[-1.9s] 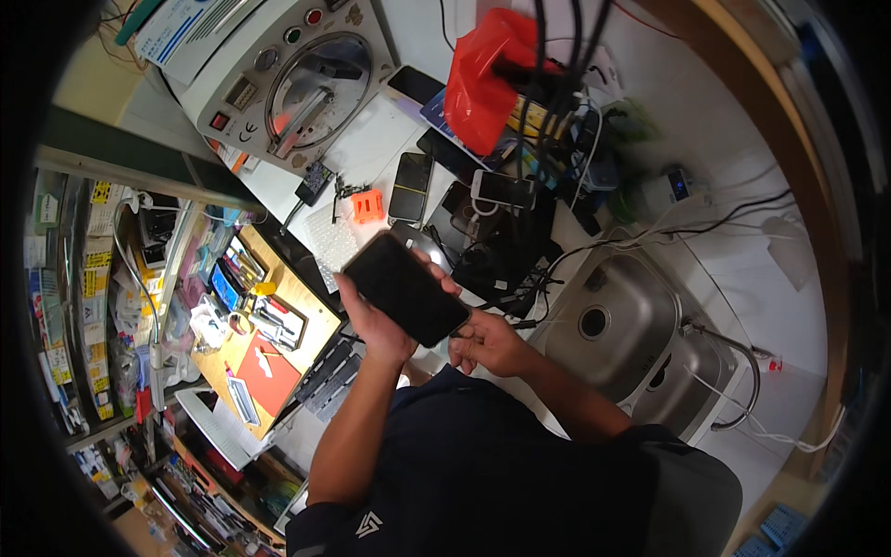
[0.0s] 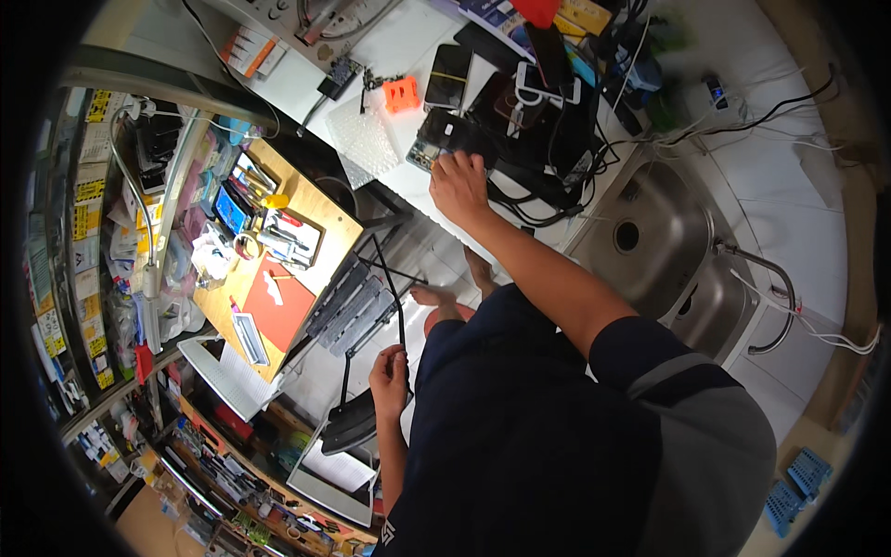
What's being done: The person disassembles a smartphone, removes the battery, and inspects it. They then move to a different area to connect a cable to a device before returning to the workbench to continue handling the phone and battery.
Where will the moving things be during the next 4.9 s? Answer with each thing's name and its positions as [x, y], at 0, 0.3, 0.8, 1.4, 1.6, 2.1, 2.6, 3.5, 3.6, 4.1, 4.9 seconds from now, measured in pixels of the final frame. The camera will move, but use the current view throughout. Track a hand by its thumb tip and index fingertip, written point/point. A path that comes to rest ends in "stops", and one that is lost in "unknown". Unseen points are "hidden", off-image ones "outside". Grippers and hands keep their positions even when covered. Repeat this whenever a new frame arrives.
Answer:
opened phone with loose display and exposed circuit board: [448, 145] [447, 137] [451, 136] [457, 139] [456, 137] [457, 136] [459, 138] [453, 142] [453, 146] [454, 140] [440, 176]
left hand: [399, 354]/[400, 347] [395, 247]/[398, 239] [424, 183]/[434, 158] [422, 191]/[427, 166] [421, 191]/[425, 168] [421, 193]/[423, 168] [421, 191]/[420, 164] [416, 189]/[419, 163] [412, 190]/[417, 164] [411, 183]/[412, 147] [406, 470]/[391, 465]
right hand: [434, 180]/[439, 172] [437, 173]/[441, 164] [436, 181]/[440, 168] [428, 189]/[434, 173] [426, 189]/[432, 173] [425, 192]/[430, 174] [424, 192]/[429, 175] [421, 188]/[424, 175] [419, 187]/[422, 175] [417, 182]/[425, 165] [366, 429]/[366, 423]

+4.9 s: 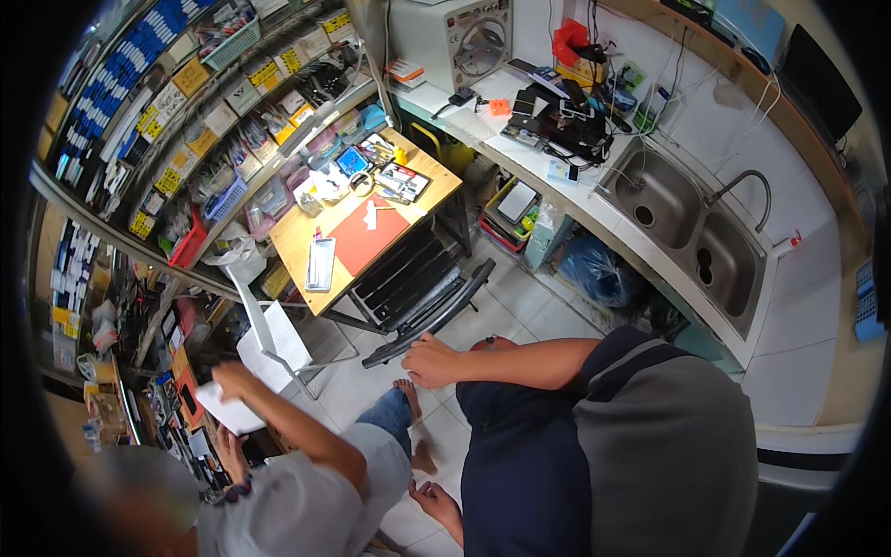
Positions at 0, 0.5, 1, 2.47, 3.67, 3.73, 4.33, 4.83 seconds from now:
black folding chair: [415, 295] [415, 295] [415, 295] [440, 283] [431, 282] stops
left hand: [433, 488]/[413, 483] [424, 496]/[420, 491] [422, 522]/[421, 518] [370, 413]/[377, 413] [364, 438]/[370, 424] [366, 433]/[372, 419] [356, 430]/[359, 422] [382, 528]/[377, 524]
right hand: [415, 379]/[416, 374] [412, 427]/[412, 423] [428, 454]/[427, 446] [485, 264]/[488, 267] [516, 332]/[518, 328] [517, 336]/[519, 332] [537, 327]/[546, 328] [503, 324]/[511, 324]

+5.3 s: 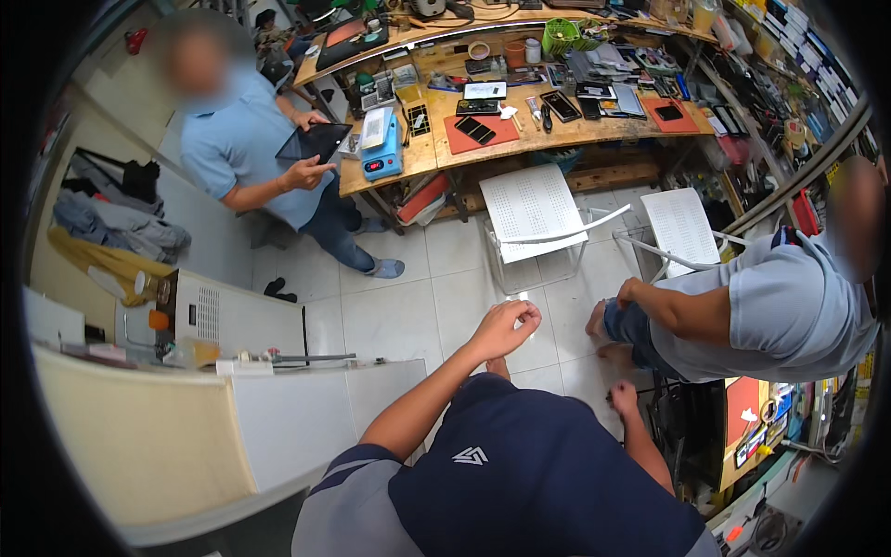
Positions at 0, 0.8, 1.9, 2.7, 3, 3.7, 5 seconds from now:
white folding chair: [537, 217] [517, 221] [498, 234] [512, 236] stops
left hand: [539, 323]/[539, 319] [456, 255]/[458, 256] [454, 290]/[442, 290] [554, 255]/[553, 262] [551, 230]/[551, 233] [619, 189]/[620, 200] [647, 204]/[647, 212]
right hand: [612, 388]/[612, 392] [598, 277]/[594, 278] [587, 240]/[586, 246] [614, 205]/[613, 208] [651, 219]/[655, 222] [676, 166]/[685, 173] [680, 156]/[677, 151]

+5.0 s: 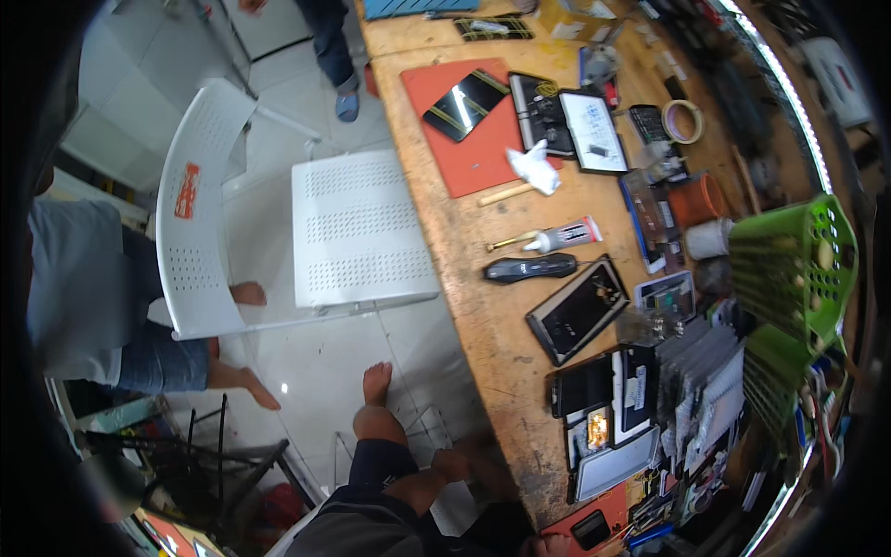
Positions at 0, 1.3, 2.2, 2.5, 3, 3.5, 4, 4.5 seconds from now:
thin brass screwdriver: hidden [616, 537] [629, 525] [592, 555] [597, 541] stops
left hand: [469, 468]/[459, 466] [554, 516]/[595, 504] [570, 511]/[588, 502] [574, 496]/[593, 490] [575, 500]/[592, 494] [578, 500]/[597, 489] [585, 511]/[601, 511] [575, 521]/[579, 521]
right hand: [525, 543]/[532, 540] [571, 551]/[575, 552] [622, 531]/[627, 532] [594, 554]/[603, 556] [592, 538]/[605, 540] [589, 536]/[600, 538] [591, 534]/[603, 536] [592, 542]/[603, 540]

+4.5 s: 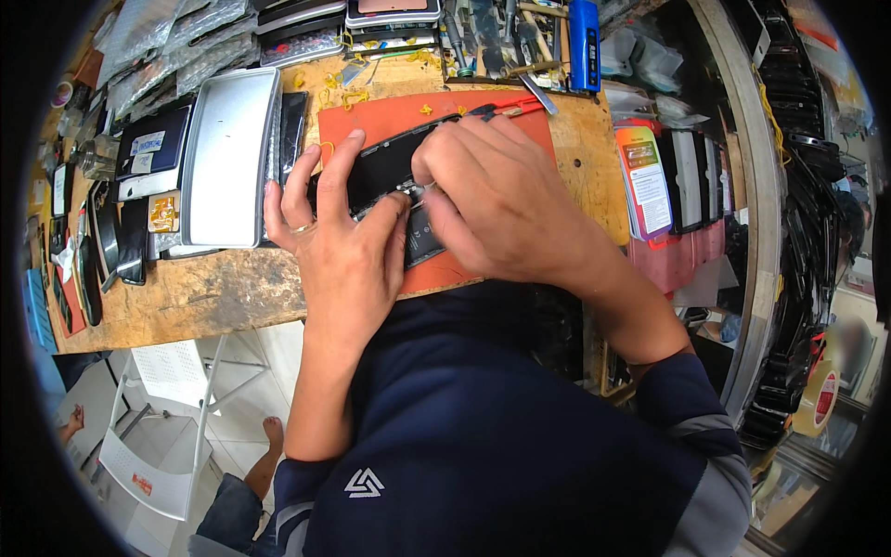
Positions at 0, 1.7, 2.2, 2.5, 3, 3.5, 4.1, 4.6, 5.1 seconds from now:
thin brass screwdriver: [423, 189] hidden [439, 164] [421, 178] [427, 182] [428, 183] [422, 183] [421, 189] [421, 195]
left hand: [396, 216]/[398, 210] [390, 204]/[382, 196] [390, 200]/[385, 192] [389, 199]/[387, 192] [387, 202]/[386, 195] [385, 195]/[381, 188] [374, 200]/[368, 191] [380, 212]/[375, 203] [387, 215]/[381, 214]
right hand: [454, 195]/[435, 177] [415, 176]/[420, 162] [453, 166]/[448, 142] [435, 160]/[452, 143] [437, 163]/[453, 152] [437, 174]/[452, 164] [432, 178]/[440, 169] [421, 192]/[425, 180] [447, 192]/[435, 176]

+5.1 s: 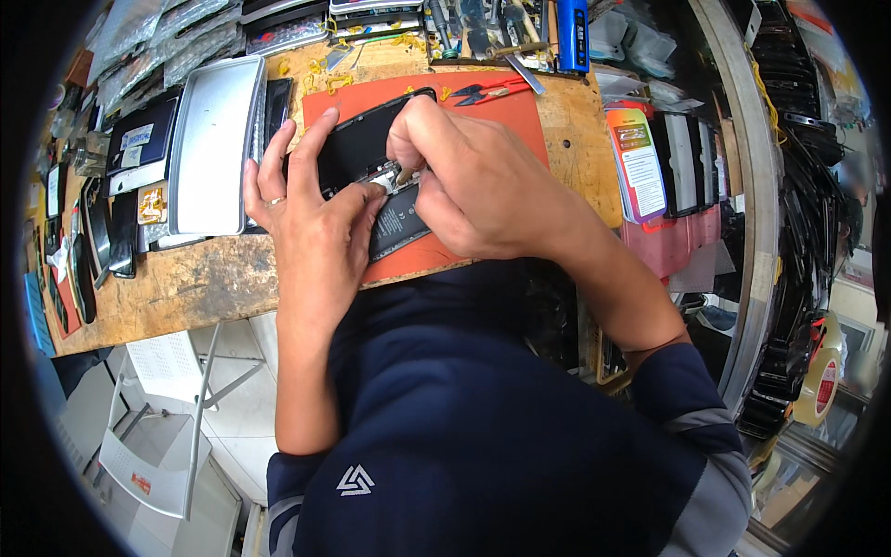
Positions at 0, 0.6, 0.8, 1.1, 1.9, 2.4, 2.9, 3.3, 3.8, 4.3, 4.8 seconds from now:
black iPhone with hinged-open screen: [386, 184] [392, 189] [377, 190] [386, 188] [379, 187] [397, 176] [403, 168] [379, 185] [377, 189] [372, 190] [370, 191]
thin brass screwdriver: [404, 175] [473, 170] [469, 167] [468, 173] [459, 168] [462, 181] [471, 191] [479, 187] [508, 130] [428, 188] [433, 178]
left hand: [372, 199]/[366, 197] [317, 177]/[314, 169] [205, 151]/[200, 145] [168, 180]/[165, 166] [182, 164]/[175, 154] [381, 203]/[386, 184] [387, 206]/[388, 206] [184, 173]/[175, 179] [294, 187]/[278, 143] [302, 189]/[284, 141] [305, 195]/[286, 146]
right hand: [431, 173]/[417, 156] [433, 97]/[433, 111] [428, 100]/[423, 126] [428, 101]/[411, 118] [421, 106]/[403, 117] [410, 101]/[389, 115] [405, 103]/[387, 118] [412, 102]/[405, 127] [443, 132]/[439, 130] [416, 192]/[417, 187] [419, 188]/[419, 181]

